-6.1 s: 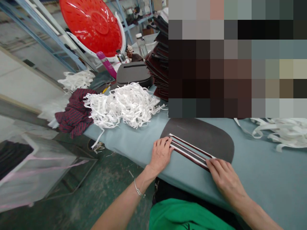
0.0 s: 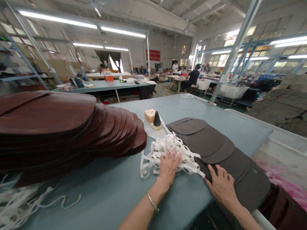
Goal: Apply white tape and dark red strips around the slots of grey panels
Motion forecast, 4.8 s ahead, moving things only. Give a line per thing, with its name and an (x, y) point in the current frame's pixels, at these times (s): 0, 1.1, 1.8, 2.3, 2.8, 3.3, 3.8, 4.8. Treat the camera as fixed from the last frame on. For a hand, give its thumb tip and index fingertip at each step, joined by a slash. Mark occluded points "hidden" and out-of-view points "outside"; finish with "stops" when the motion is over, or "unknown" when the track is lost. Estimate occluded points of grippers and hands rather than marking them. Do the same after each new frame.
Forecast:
grey slotted panel: hidden (202, 135) (228, 99) (147, 228) outside outside outside outside
left hand: (173, 162)/(181, 155) (152, 184)/(153, 178) (148, 185)/(151, 182) (101, 208)/(120, 206) outside/(106, 218) outside outside (147, 156)/(147, 155)
right hand: (209, 177)/(209, 166) (194, 132)/(197, 131) (233, 104)/(234, 103) outside (162, 191)/(167, 175) (159, 198)/(155, 192) (159, 214)/(153, 200) (152, 156)/(147, 148)

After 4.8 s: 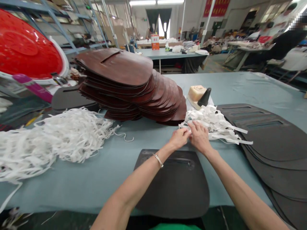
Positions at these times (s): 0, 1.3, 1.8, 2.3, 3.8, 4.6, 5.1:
white tape strip: (188, 130) (130, 130) (135, 135) (127, 145) (164, 179) (165, 160) (165, 157)
left hand: (191, 132)/(190, 131) (130, 125)/(129, 126) (129, 132)/(130, 132) (122, 136)/(123, 136) (147, 175)/(144, 179) (139, 157)/(139, 160) (138, 157)/(137, 160)
right hand: (193, 134)/(190, 124) (170, 148)/(171, 153) (171, 147)/(169, 149) unknown

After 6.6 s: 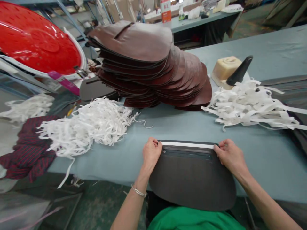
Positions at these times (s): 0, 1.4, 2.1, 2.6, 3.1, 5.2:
left hand: (159, 143)/(158, 143) (163, 150)/(166, 139) (165, 151)/(170, 142) (168, 151)/(172, 144) (180, 155)/(183, 146) (159, 156)/(160, 158)
right hand: (216, 146)/(219, 147) (168, 146)/(166, 143) (212, 156)/(207, 155) (181, 151)/(178, 148) (188, 154)/(183, 149) (208, 164)/(207, 163)

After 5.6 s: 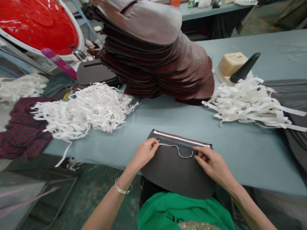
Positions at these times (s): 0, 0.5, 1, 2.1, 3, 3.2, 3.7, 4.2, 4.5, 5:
grey slotted panel: (178, 165) (178, 165) (178, 165) (178, 165) (178, 165) (178, 165) (178, 165) (174, 158) (167, 153) (165, 154)
white tape strip: (178, 151) (177, 152) (175, 150) (183, 150) (182, 148) (181, 147) (174, 141) (168, 140) stops
left hand: (158, 144)/(159, 147) (156, 144)/(158, 146) (153, 144)/(155, 145) (160, 151)/(162, 143) (168, 159)/(168, 146) (167, 156)/(168, 143) (165, 148)/(166, 137) (152, 134)/(149, 125) (145, 128)/(142, 121) (149, 136)/(149, 132)
right hand: (197, 155)/(194, 149) (202, 159)/(204, 161) (202, 157)/(204, 159) (204, 157)/(205, 160) (204, 151)/(206, 154) (203, 150)/(205, 152) (179, 146)/(174, 144) (173, 142)/(173, 141) (175, 140)/(178, 143) (158, 132)/(156, 133)

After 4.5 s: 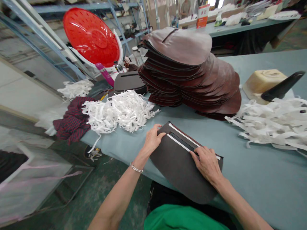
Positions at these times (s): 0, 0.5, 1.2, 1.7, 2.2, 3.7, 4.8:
left hand: (164, 135)/(162, 128) (167, 143)/(166, 139) (168, 145)/(173, 139) (166, 144)/(169, 137) (167, 145)/(174, 142) (168, 147)/(169, 143) (168, 141)/(169, 139)
right hand: (192, 153)/(196, 156) (175, 141)/(174, 141) (194, 160)/(190, 154) (182, 147)/(181, 149) (177, 141)/(181, 143) (188, 140)/(188, 141) (192, 153)/(185, 147)

